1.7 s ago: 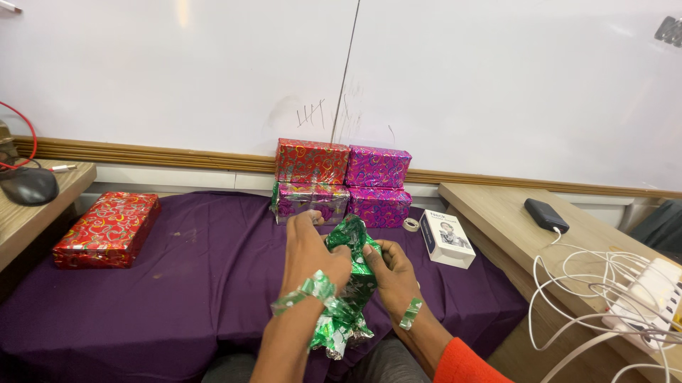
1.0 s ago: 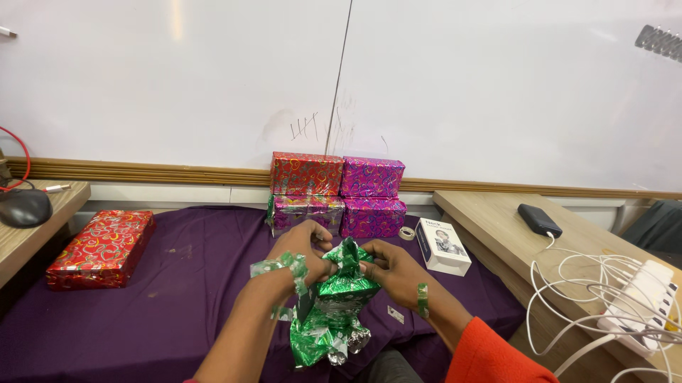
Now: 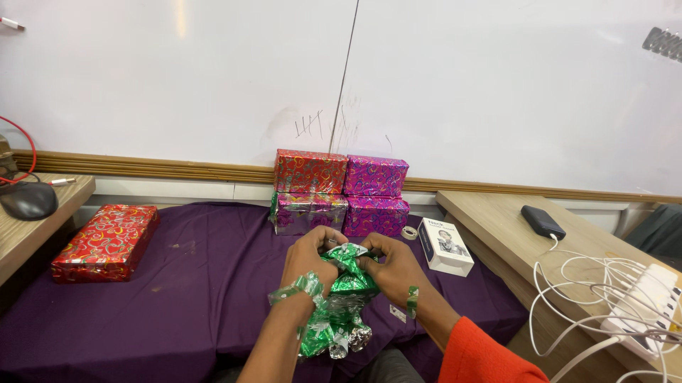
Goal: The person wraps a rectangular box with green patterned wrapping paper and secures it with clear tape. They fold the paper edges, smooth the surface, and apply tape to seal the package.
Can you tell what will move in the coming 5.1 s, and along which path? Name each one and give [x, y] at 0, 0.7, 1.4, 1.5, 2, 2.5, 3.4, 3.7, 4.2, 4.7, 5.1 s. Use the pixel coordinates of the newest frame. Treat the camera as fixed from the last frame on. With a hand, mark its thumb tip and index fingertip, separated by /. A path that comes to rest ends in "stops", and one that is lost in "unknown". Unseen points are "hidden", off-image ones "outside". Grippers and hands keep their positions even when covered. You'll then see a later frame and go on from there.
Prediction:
left hand: [339, 261]/[342, 244] [343, 266]/[334, 251] [341, 250]/[332, 239] [340, 250]/[331, 238] [349, 254]/[331, 232] [342, 265]/[334, 241] [339, 250]/[329, 236] [347, 252]/[333, 239] [337, 248]/[329, 241] [343, 256]/[341, 237] [344, 266]/[338, 233]
right hand: [360, 263]/[359, 259] [356, 262]/[361, 258] [347, 262]/[352, 249] [347, 263]/[353, 251] [346, 255]/[351, 250] [351, 257]/[353, 252] [342, 259]/[350, 236] [357, 246]/[349, 231] [345, 263]/[339, 253] [348, 247]/[349, 240] [351, 245]/[347, 237]

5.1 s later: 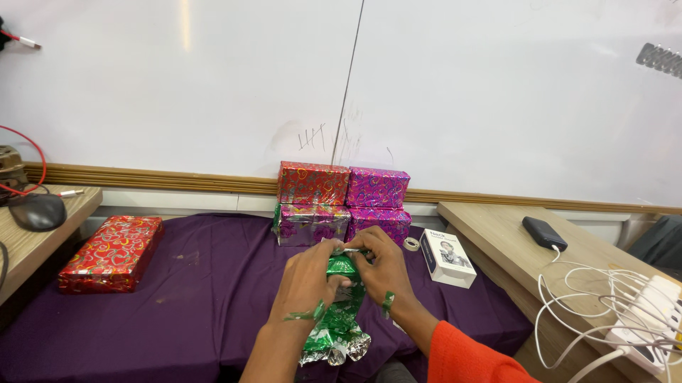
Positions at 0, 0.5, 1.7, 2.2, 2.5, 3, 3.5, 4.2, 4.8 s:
box wrapped in green patterned foil: [340, 305] [340, 306] [344, 293] [347, 292] [347, 291] [346, 286] [349, 279] [350, 280] [361, 277]
left hand: [345, 276]/[339, 243] [332, 273]/[334, 255] [329, 268]/[338, 256] [327, 274]/[345, 254] [333, 272]/[342, 253] [330, 266]/[340, 246] [331, 261]/[339, 242] [336, 277]/[345, 252] [351, 267]/[354, 256]
right hand: [351, 255]/[348, 247] [349, 271]/[337, 256] [365, 246]/[354, 246] [335, 242]/[335, 248] [353, 221]/[351, 235] [384, 216]/[377, 209] [380, 240]/[380, 228] [366, 246]/[376, 231] [369, 243]/[380, 228]

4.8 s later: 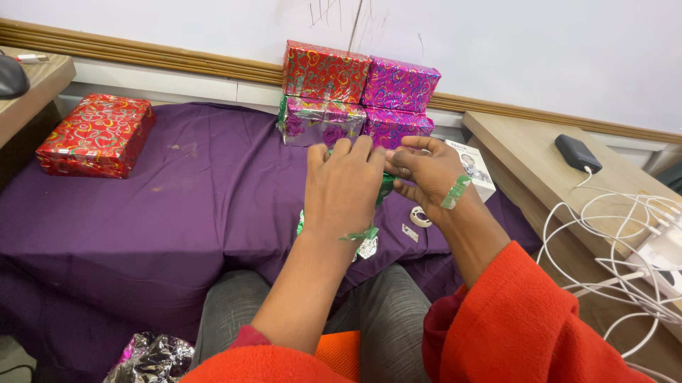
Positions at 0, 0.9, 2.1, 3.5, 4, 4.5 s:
box wrapped in green patterned foil: [383, 189] [370, 208] [366, 211] [370, 205] [369, 206] [364, 209]
left hand: [372, 177]/[376, 165] [372, 174]/[379, 159] [367, 175]/[368, 166] [389, 173]/[366, 165] [389, 174]/[369, 162] [383, 179]/[367, 158]
right hand: [392, 155]/[405, 139] [388, 156]/[397, 147] [383, 161]/[393, 148] [382, 183]/[391, 174] [381, 183]/[382, 188] [369, 192]/[375, 189]

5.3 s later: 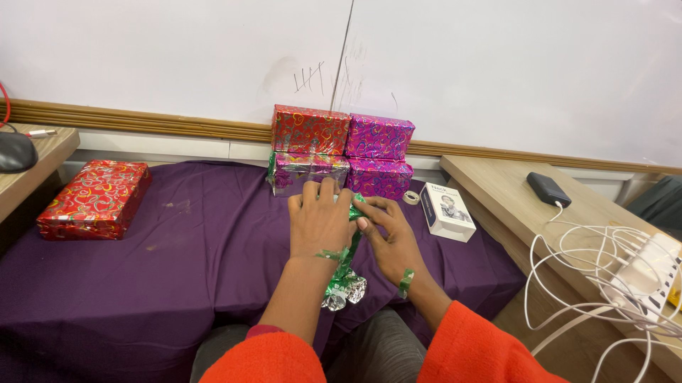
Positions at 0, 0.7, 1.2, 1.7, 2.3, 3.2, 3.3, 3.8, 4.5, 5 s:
box wrapped in green patterned foil: [352, 245] [349, 244] [350, 245] [351, 247] [329, 244] [335, 234] [318, 230] [316, 222] [312, 232] [312, 232]
roll of clear tape: [411, 261] [411, 261] [411, 261] [411, 261] hidden hidden hidden hidden [394, 241] [392, 255]
left hand: [358, 222]/[348, 198] [349, 231]/[351, 194] [348, 232]/[351, 192] [348, 230]/[352, 191] [349, 221]/[346, 188] [337, 220]/[336, 185] [329, 218]/[332, 184] [315, 215]/[321, 172] [325, 222]/[321, 180] [368, 245]/[375, 211]
right hand: [361, 223]/[357, 202] [358, 222]/[354, 203] [356, 227]/[356, 203] [359, 229]/[357, 205] [360, 228]/[357, 203] [365, 225]/[376, 195] [374, 226]/[385, 203] [397, 260]/[399, 251] [400, 221]/[389, 224] [380, 219]/[362, 223]

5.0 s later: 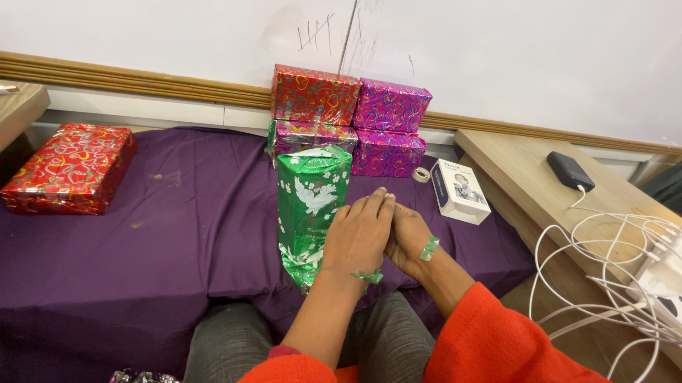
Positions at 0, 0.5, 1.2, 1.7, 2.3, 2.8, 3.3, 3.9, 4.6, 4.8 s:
roll of clear tape: [400, 238] [399, 255] [391, 243] [392, 268] [365, 273] [384, 283] [378, 260] [386, 266] [377, 274] [383, 272]
left hand: [376, 228]/[386, 191] [379, 251]/[390, 212] [396, 252]/[382, 235] [402, 247]/[395, 254] [391, 253]/[389, 257] [404, 297]/[394, 277] [396, 243]/[381, 242] [398, 257]/[385, 250] [392, 259]/[377, 248] [402, 268]/[379, 244]
right hand: [389, 199]/[369, 203] [393, 224]/[387, 230] [402, 221]/[398, 229] [413, 210]/[406, 215] [390, 200]/[389, 204] [371, 250]/[375, 257] [390, 233]/[393, 210] [434, 246]/[432, 234] [407, 282]/[411, 271] [406, 278]/[411, 272]

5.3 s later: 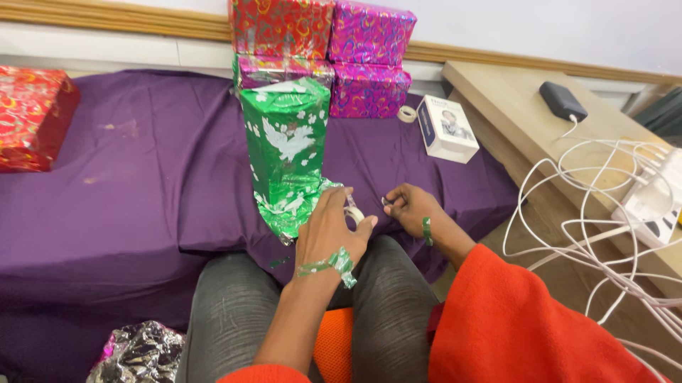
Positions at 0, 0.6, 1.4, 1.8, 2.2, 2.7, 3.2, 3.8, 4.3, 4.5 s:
roll of clear tape: [353, 218] [347, 189] [351, 181] [330, 152] [339, 152] [349, 171] [357, 182] [360, 189] [363, 193] [365, 194]
small metal razor blade: [385, 201] hidden hidden [409, 75] [381, 102] [342, 152] [347, 173] [356, 183] [360, 185] [362, 186]
left hand: [371, 219]/[346, 187] [365, 192]/[336, 157] [373, 187]/[343, 148] [356, 166]/[327, 112] [369, 167]/[339, 113] [377, 191]/[348, 139] [367, 203]/[352, 153] [368, 206]/[362, 157] [372, 213]/[364, 159] [375, 215]/[369, 158]
right hand: [387, 209]/[390, 199] [381, 206]/[384, 197] [370, 193]/[375, 183] [422, 69]/[414, 68] [393, 117]/[387, 98] [366, 161]/[354, 143] [374, 178]/[349, 161] [373, 182]/[362, 171] [379, 183]/[366, 175] [380, 186]/[370, 176]

